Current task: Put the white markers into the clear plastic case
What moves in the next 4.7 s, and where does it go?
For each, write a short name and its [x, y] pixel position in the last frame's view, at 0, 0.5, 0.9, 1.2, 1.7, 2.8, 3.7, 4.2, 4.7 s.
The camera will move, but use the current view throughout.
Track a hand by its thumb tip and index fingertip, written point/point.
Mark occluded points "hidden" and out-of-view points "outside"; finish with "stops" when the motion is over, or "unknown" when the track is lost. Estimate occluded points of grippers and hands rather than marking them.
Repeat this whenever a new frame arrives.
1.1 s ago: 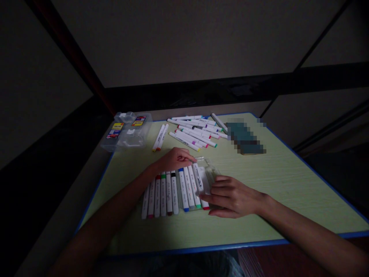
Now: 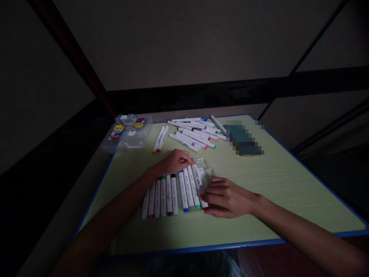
white marker with red ends: [199, 185] [200, 185] [200, 186] [200, 186] [200, 184] [204, 165] [201, 151] [176, 131] [159, 128]
left hand: [191, 164]/[195, 167] [190, 165]/[196, 164] [190, 164]/[196, 165] [189, 166]/[199, 165] [191, 163]/[198, 163] [205, 173]/[207, 143] [202, 167]/[200, 140] [173, 141]/[176, 134] [156, 140]/[161, 130]
right hand: [206, 213]/[204, 204] [206, 213]/[213, 208] [207, 212]/[216, 210] [206, 212]/[215, 211] [206, 209]/[217, 209] [207, 191]/[209, 193] [209, 186]/[210, 189] stops

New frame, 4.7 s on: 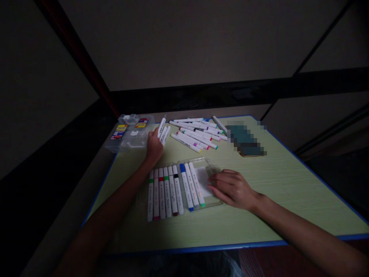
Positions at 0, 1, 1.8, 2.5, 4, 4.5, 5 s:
white marker with red ends: [161, 129] [160, 136] [159, 136] [159, 134] stops
left hand: [158, 140]/[163, 131] [157, 146]/[163, 141] [169, 151]/[161, 138] [169, 146]/[161, 136] [173, 147]/[165, 136] [172, 146]/[165, 135] [181, 150]/[184, 138]

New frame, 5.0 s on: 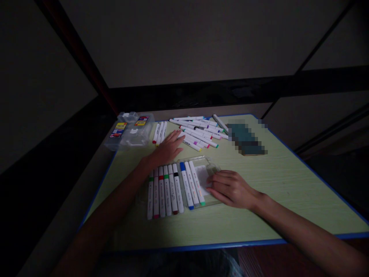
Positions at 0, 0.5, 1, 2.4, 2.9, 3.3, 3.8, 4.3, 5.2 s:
white marker with yellow ends: [189, 143] [189, 143] [189, 143] [185, 144] [195, 135] [204, 140] [201, 146] [199, 159] [205, 180]
left hand: [181, 149]/[184, 137] [182, 152]/[187, 141] [182, 153]/[187, 142] [169, 137]/[172, 130] [168, 134]/[172, 128] [180, 137]/[184, 129] [192, 139]/[192, 138] [189, 138]/[186, 131] [196, 158]/[195, 154]
right hand: [209, 190]/[213, 193] [209, 190]/[213, 193] [211, 182]/[212, 188] [196, 149]/[199, 147] [205, 143]/[209, 146] [216, 155]/[218, 160] [213, 163]/[215, 165] [208, 190]/[207, 171] [211, 212]/[223, 202]

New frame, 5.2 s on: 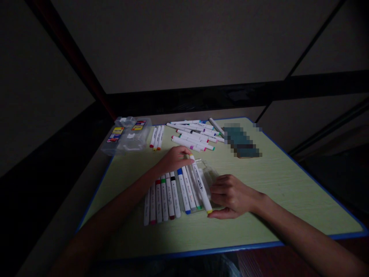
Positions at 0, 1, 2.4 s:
right hand: [208, 217]/[220, 206] [208, 216]/[200, 199] [205, 215]/[202, 202]

